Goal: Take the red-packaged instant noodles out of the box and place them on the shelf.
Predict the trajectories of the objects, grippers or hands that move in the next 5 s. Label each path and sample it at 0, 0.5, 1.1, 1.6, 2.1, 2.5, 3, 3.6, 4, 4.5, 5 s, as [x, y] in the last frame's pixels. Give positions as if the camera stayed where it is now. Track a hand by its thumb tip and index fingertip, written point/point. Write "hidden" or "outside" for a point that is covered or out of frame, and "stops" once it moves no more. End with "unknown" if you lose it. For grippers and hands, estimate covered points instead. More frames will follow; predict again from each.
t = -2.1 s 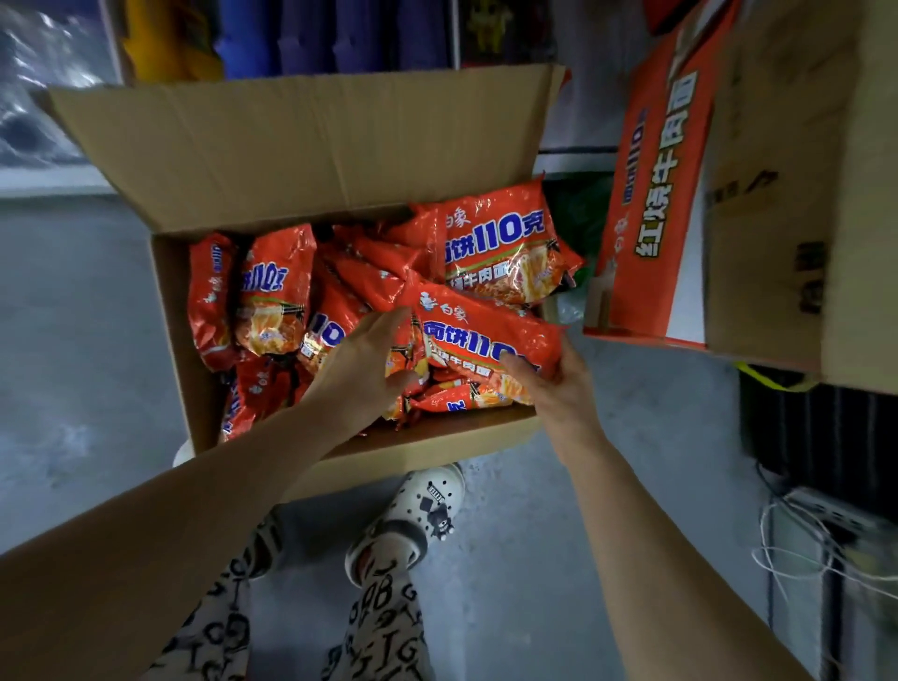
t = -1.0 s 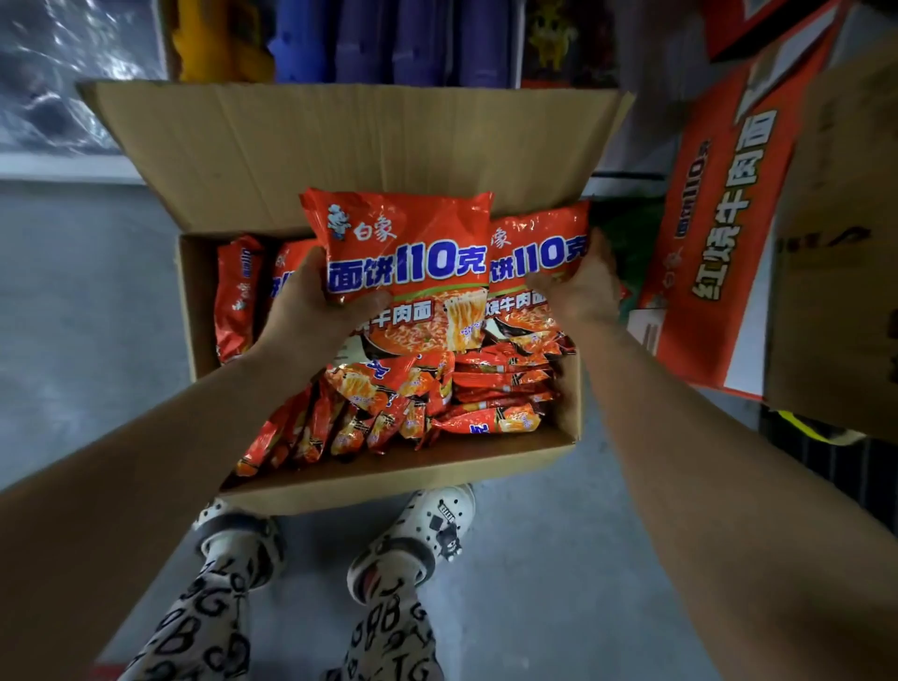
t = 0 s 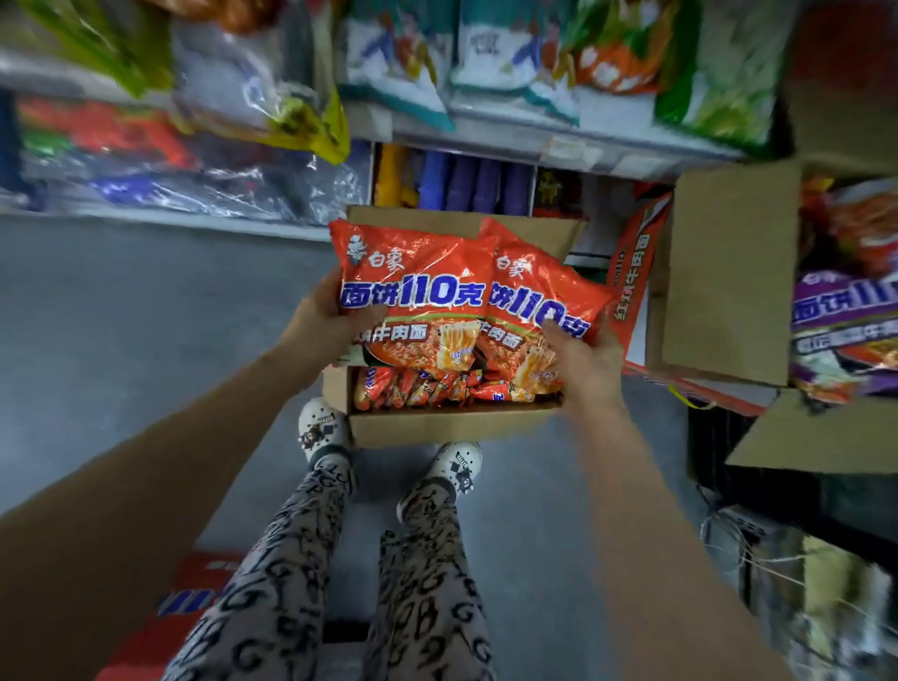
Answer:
red instant noodle packet: [411, 298] [153, 132] hidden hidden hidden hidden hidden hidden hidden hidden hidden
red instant noodle packet: [533, 316] [605, 229] hidden hidden hidden hidden hidden hidden hidden hidden hidden
left hand: [387, 315]/[378, 278] [12, 206]/outside unknown
right hand: [539, 321]/[560, 308] [626, 240]/[659, 145] unknown

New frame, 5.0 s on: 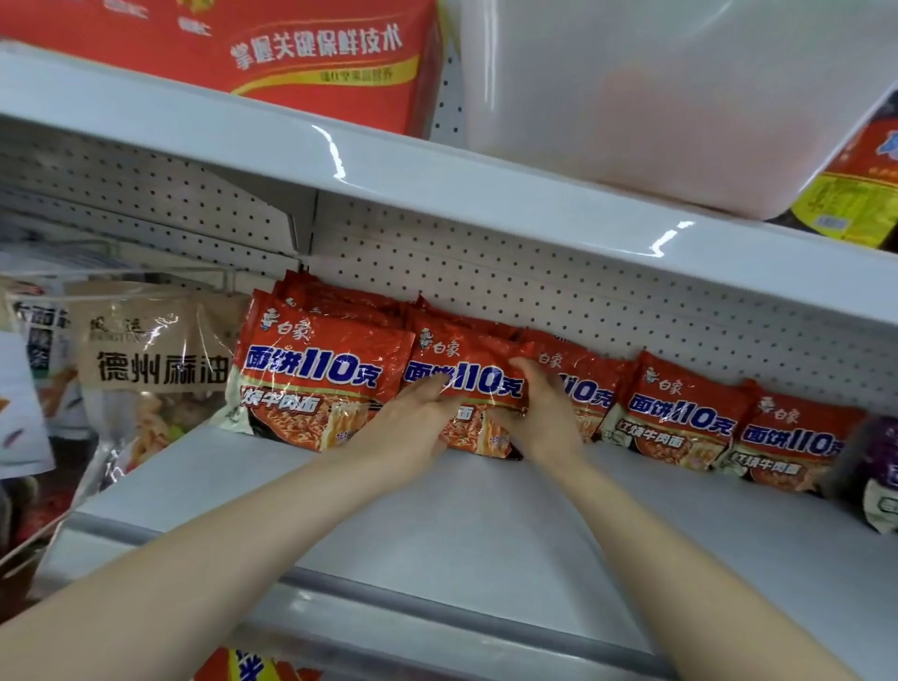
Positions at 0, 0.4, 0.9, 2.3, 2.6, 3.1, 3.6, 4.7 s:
left hand: [439, 428]/[465, 381] [429, 444]/[450, 414] [437, 433]/[456, 402] outside outside outside outside outside
right hand: [486, 416]/[509, 364] [483, 450]/[479, 385] [487, 431]/[487, 371] outside outside outside outside outside

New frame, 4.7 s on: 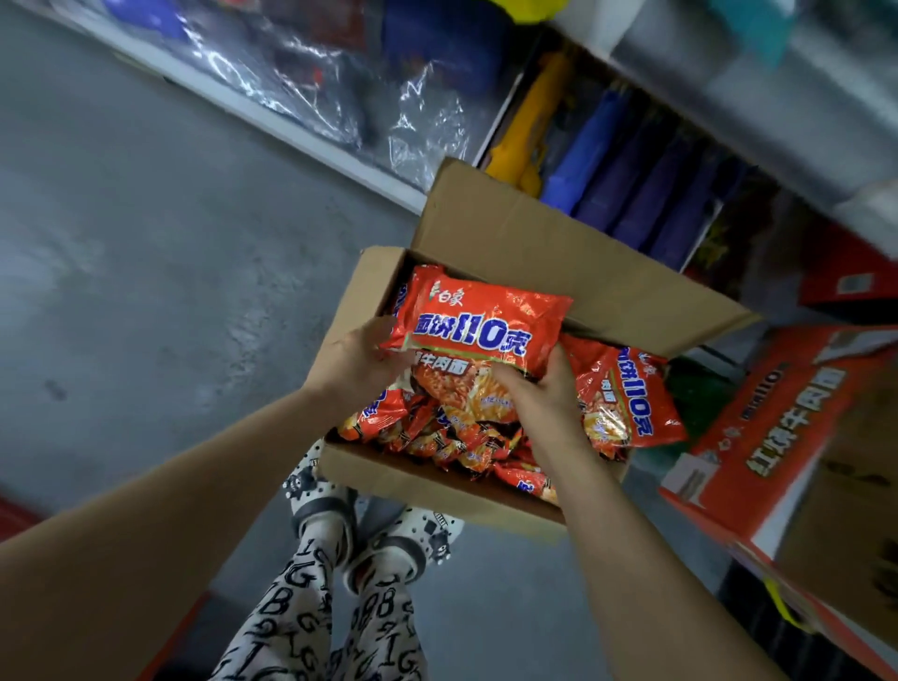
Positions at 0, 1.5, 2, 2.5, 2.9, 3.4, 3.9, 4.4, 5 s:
red instant noodle packet: [473, 344] [316, 308] [262, 266] hidden hidden hidden hidden hidden hidden
red instant noodle packet: hidden [447, 319] [557, 312] hidden hidden hidden hidden hidden hidden
left hand: [417, 350]/[404, 323] [290, 333]/[250, 299] [197, 322]/[125, 225] unknown
right hand: [491, 363]/[519, 335] [457, 329]/[469, 324] [686, 264]/[693, 240] unknown

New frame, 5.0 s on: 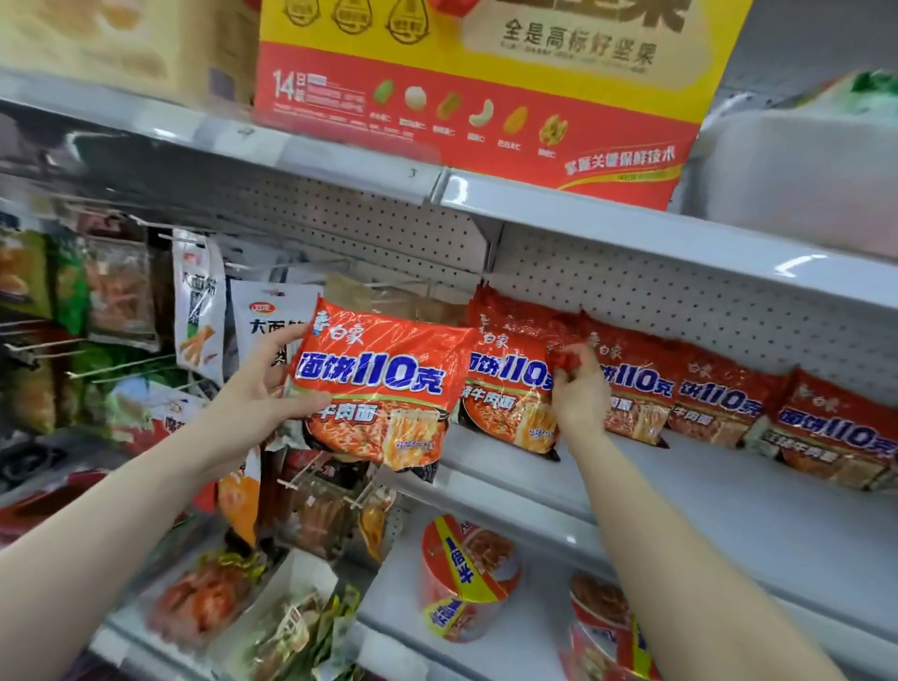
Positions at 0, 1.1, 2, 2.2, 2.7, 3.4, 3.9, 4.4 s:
red instant noodle packet: [376, 386] [502, 396] [498, 396] [500, 387] [501, 383] [497, 392] hidden hidden
red instant noodle packet: [508, 382] [513, 330] [513, 330] [513, 330] [513, 330] [513, 330] hidden hidden
left hand: [330, 397]/[317, 329] [473, 404]/[457, 338] [465, 436]/[488, 385] [466, 425]/[492, 384] [468, 422]/[490, 383] [635, 557]/[657, 537] outside outside
right hand: [562, 372]/[560, 352] [520, 417]/[597, 371] [494, 443]/[519, 393] [495, 433]/[520, 381] [497, 426]/[523, 380] [712, 611]/[729, 579] outside outside

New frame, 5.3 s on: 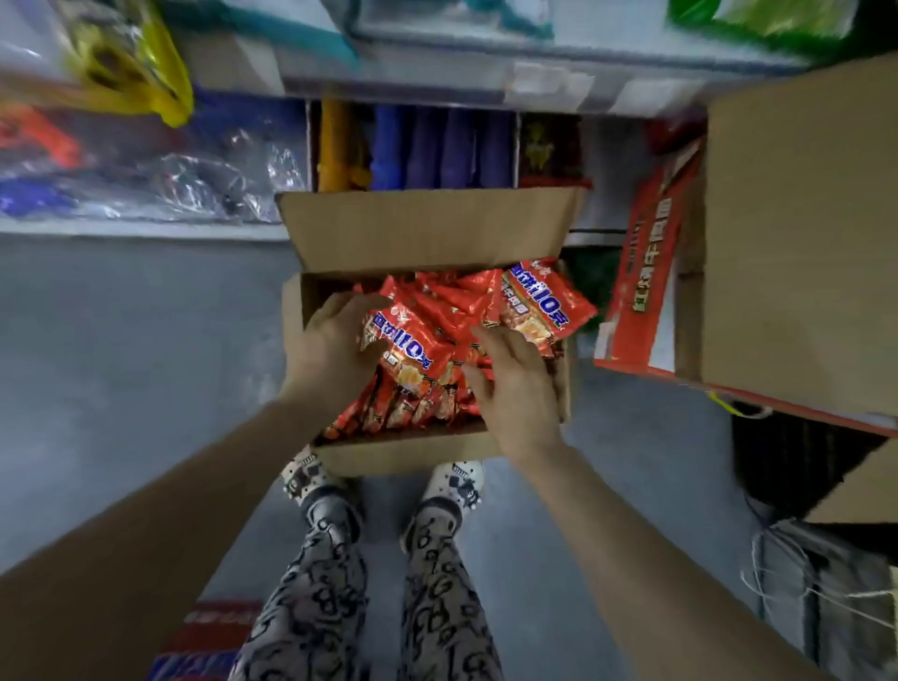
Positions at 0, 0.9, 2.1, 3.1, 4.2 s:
red instant noodle packet: [404, 344] [394, 344] [356, 349] [287, 351] hidden
red instant noodle packet: hidden hidden [420, 335] [402, 331] hidden
left hand: [382, 343]/[385, 304] [373, 368]/[368, 338] [338, 336]/[318, 324] [257, 347]/[241, 330] unknown
right hand: [469, 368]/[479, 331] [408, 339]/[426, 321] [416, 297]/[424, 286] [426, 320]/[430, 282] unknown

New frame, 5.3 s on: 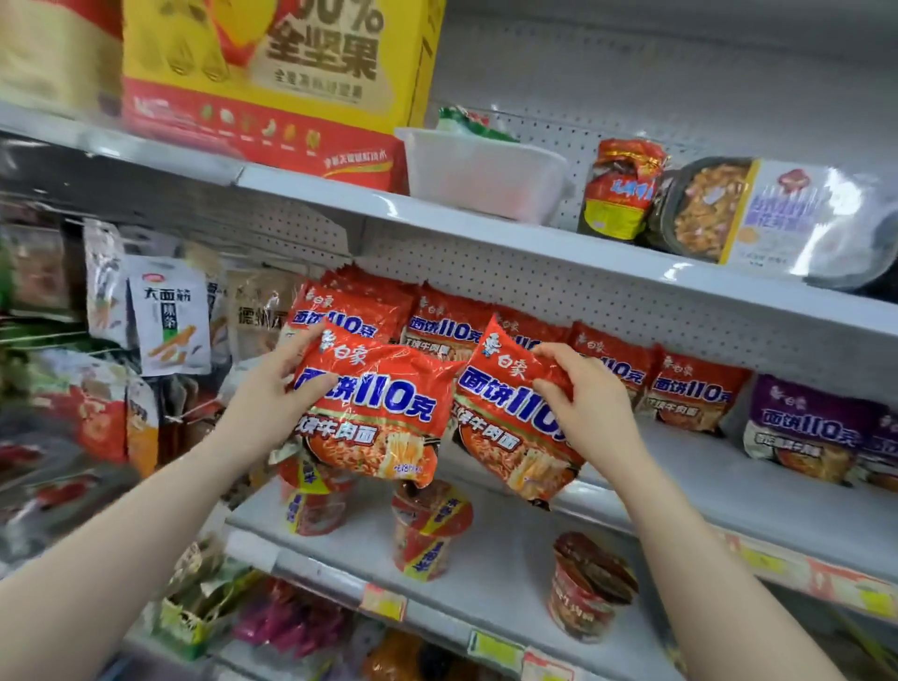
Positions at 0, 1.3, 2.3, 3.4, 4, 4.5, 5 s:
red instant noodle packet: [376, 410] [341, 328] [429, 357] [441, 344] [438, 335] [428, 332] [419, 333]
red instant noodle packet: [516, 414] [441, 336] [442, 299] [442, 299] [442, 299] [442, 299] hidden
left hand: [331, 374]/[327, 322] [312, 300]/[306, 266] [422, 354]/[414, 305] [427, 369]/[436, 337] [414, 368]/[432, 340] [420, 360]/[435, 327] [505, 446]/[519, 415]
right hand: [538, 382]/[535, 349] [454, 330]/[447, 301] [479, 370]/[509, 352] [463, 363]/[496, 329] [455, 364]/[454, 323] [458, 370]/[474, 332] [548, 478]/[574, 447]

